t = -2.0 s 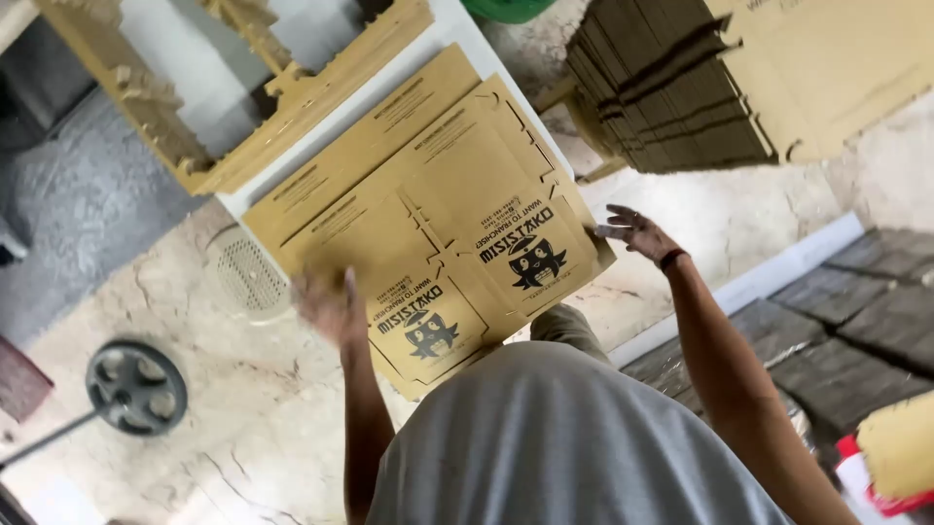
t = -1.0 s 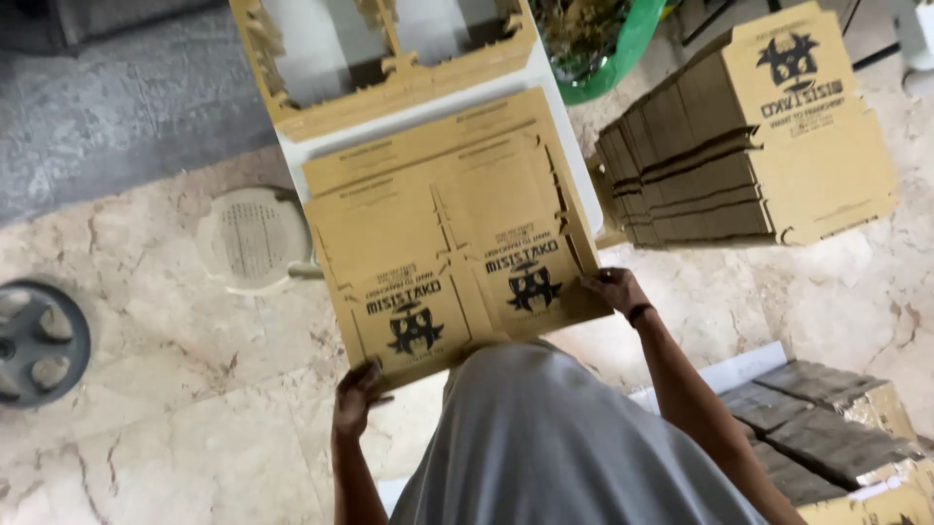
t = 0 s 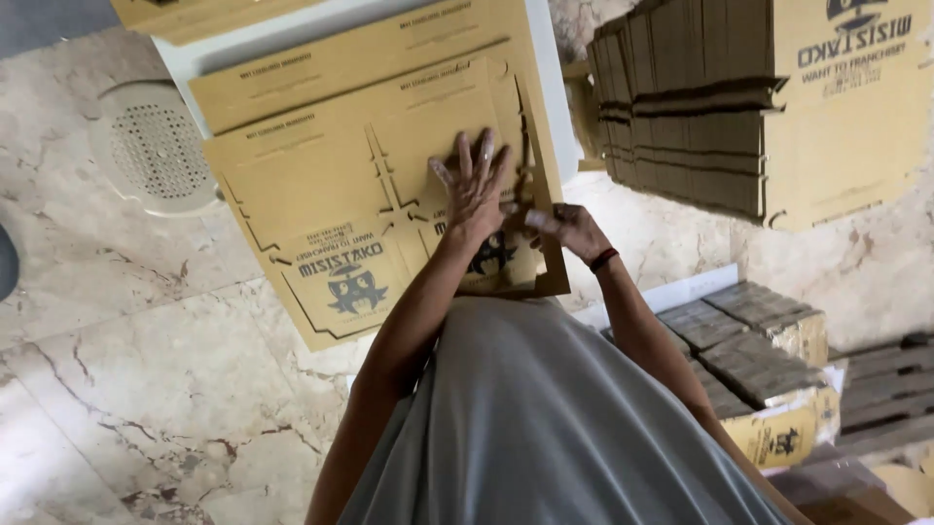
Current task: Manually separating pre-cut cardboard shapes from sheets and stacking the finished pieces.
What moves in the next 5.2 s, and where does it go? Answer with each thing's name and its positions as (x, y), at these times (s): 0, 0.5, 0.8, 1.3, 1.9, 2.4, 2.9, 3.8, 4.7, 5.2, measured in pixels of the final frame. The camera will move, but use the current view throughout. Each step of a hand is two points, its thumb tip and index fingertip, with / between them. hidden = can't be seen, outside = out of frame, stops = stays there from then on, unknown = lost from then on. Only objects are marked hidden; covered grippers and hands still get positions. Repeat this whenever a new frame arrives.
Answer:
printed die-cut cardboard sheet: (394, 204) (392, 201) (388, 202) (384, 203) (384, 198) (389, 199) (392, 201) (395, 183) (402, 214) (430, 207)
printed cardboard box blank: (314, 226) (313, 223) (308, 219) (306, 216) (303, 213) (309, 214) (313, 218) (299, 206) (337, 245) (392, 270)
left hand: (513, 206)/(508, 149) (498, 187)/(503, 163) (501, 74)/(487, 36) (486, 85)/(490, 76) (487, 76)/(488, 76) (491, 88)/(500, 73) (492, 84)/(493, 83) (365, 125)/(346, 107) (354, 341)/(353, 332) (499, 376)/(493, 340)
right hand: (525, 214)/(531, 223) (508, 83)/(518, 94) (514, 63)/(503, 90) (515, 59)/(497, 102) (510, 64)/(505, 92) (504, 81)/(509, 111) (501, 83)/(515, 96) (494, 75)/(505, 66) (509, 270)/(520, 281) (509, 305)/(500, 302)

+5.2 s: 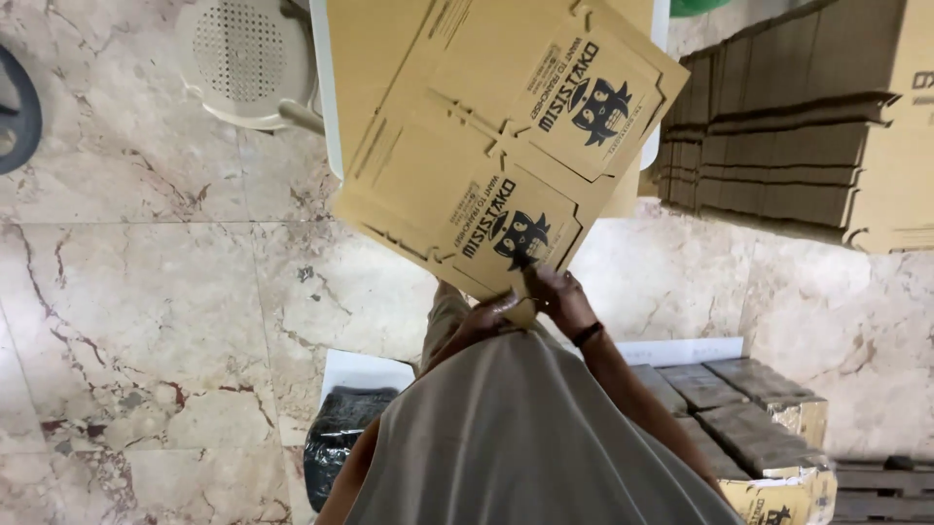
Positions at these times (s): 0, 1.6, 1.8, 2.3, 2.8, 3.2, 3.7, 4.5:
printed die-cut cardboard sheet: (504, 146) (469, 185) (477, 174) (481, 132) (484, 75) (489, 85) (499, 84) (480, 86)
printed cardboard box blank: (445, 201) (537, 190) (551, 177) (555, 132) (563, 81) (565, 77) (566, 83) (550, 94)
left hand: (531, 333)/(533, 295) (514, 277)/(524, 281) (395, 276)/(403, 269) (367, 224)/(362, 223) (357, 186)/(333, 176) (591, 168)/(572, 103) (619, 172)/(596, 100) (579, 193)/(598, 130)
right hand: (551, 271)/(539, 270) (593, 255)/(591, 252) (595, 253)/(593, 250) (613, 204)/(612, 208) (613, 194)/(611, 194) (612, 198)/(610, 201) (614, 206)/(614, 217) (600, 202)/(604, 197)

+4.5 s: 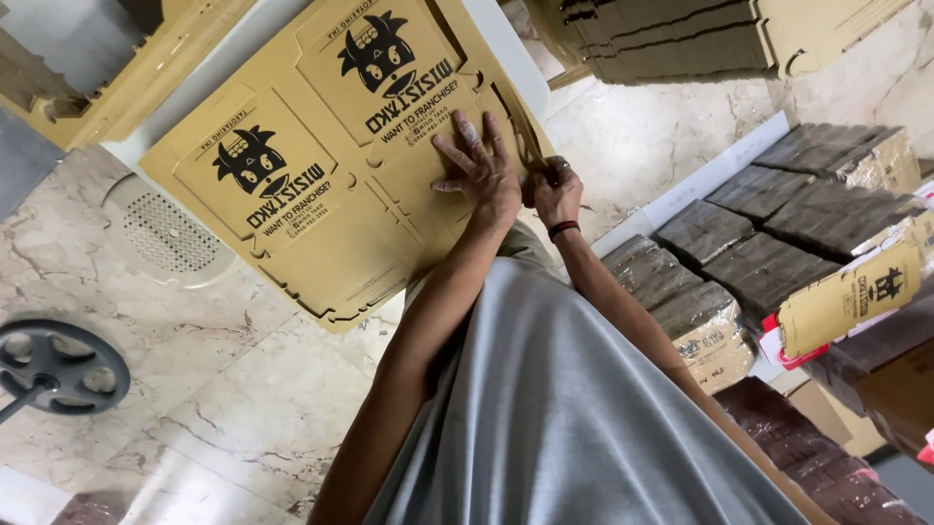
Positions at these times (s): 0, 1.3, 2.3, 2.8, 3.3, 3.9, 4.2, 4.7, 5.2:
printed die-cut cardboard sheet: (358, 163) (368, 151) (351, 171) (382, 181) (376, 174) (381, 182) (384, 183) (378, 174) (374, 168)
printed cardboard box blank: (420, 117) (425, 103) (423, 129) (441, 134) (433, 124) (438, 127) (443, 128) (439, 121) (428, 117)
left hand: (509, 181)/(485, 119) (511, 182)/(485, 111) (478, 187)/(490, 181) (503, 207)/(487, 164) (454, 221)/(501, 197) (437, 218)/(486, 191) (434, 217)/(489, 193) (443, 208)/(494, 179) (436, 200)/(495, 176)
right hand: (534, 175)/(535, 165) (534, 173)/(550, 204) (472, 225)/(477, 243) (484, 232)/(483, 252) (469, 239)/(474, 264) (451, 252)/(448, 267) (449, 249)/(459, 275) (454, 239)/(453, 253) (456, 244)/(455, 267)

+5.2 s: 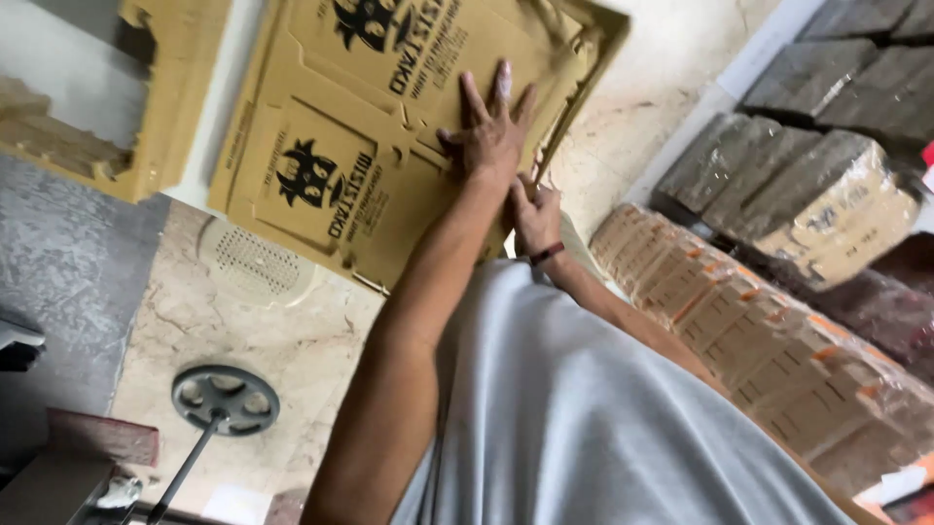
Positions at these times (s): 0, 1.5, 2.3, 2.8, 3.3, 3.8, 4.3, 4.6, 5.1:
printed die-cut cardboard sheet: (409, 128) (409, 133) (405, 138) (404, 164) (400, 152) (401, 144) stops
printed cardboard box blank: (445, 51) (469, 47) (452, 50) (498, 41) hidden outside outside stops
left hand: (482, 139)/(537, 88) (596, 104)/(586, 96) (563, 172)/(550, 170) (569, 200)/(545, 214) (600, 79)/(580, 68) (609, 60)/(586, 58) (608, 58)/(596, 71) (609, 87)/(571, 51) (524, 248)/(507, 223)
right hand: (517, 180)/(523, 204) (641, 0)/(601, 21) (568, 74)/(567, 86) (602, 15)/(608, 36) unknown

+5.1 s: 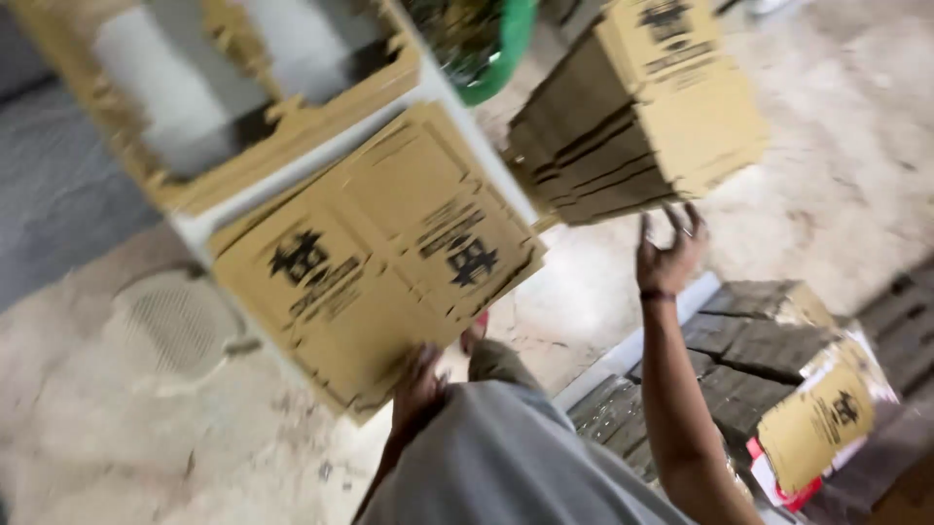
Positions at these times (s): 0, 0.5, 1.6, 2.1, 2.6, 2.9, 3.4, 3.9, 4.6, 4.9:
left hand: (445, 374)/(439, 349) (470, 379)/(462, 369) unknown
right hand: (647, 214)/(665, 205) (660, 172)/(665, 149) outside (597, 31)/(600, 8) unknown

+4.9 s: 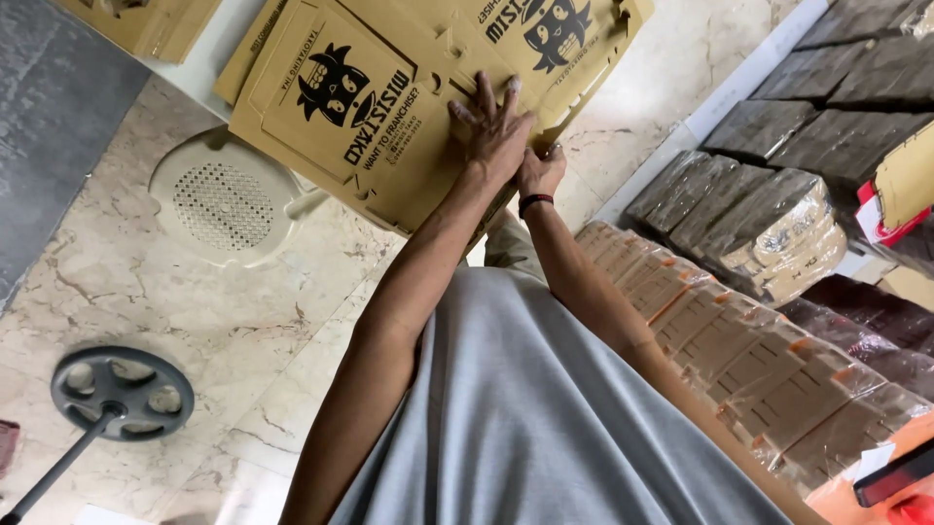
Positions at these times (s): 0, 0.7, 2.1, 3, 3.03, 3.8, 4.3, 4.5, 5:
printed die-cut cardboard sheet: (442, 73) (460, 66) (467, 65) (462, 115) (460, 113) (457, 75) (456, 67) (456, 63) (445, 57)
left hand: (509, 136)/(533, 126) (510, 146)/(488, 99) (502, 174)/(471, 116) (443, 215)/(454, 155) (443, 213)/(455, 154) (521, 223)/(510, 207) (511, 218)/(518, 196) (506, 223)/(508, 187) (457, 246)/(456, 232)
right hand: (527, 148)/(530, 143) (535, 159)/(537, 176) (526, 158)/(525, 157) (459, 253)/(470, 274) (458, 255)/(471, 274) (527, 226)/(522, 200) (554, 151)/(524, 141) (550, 156)/(521, 142) (539, 139)/(539, 129)

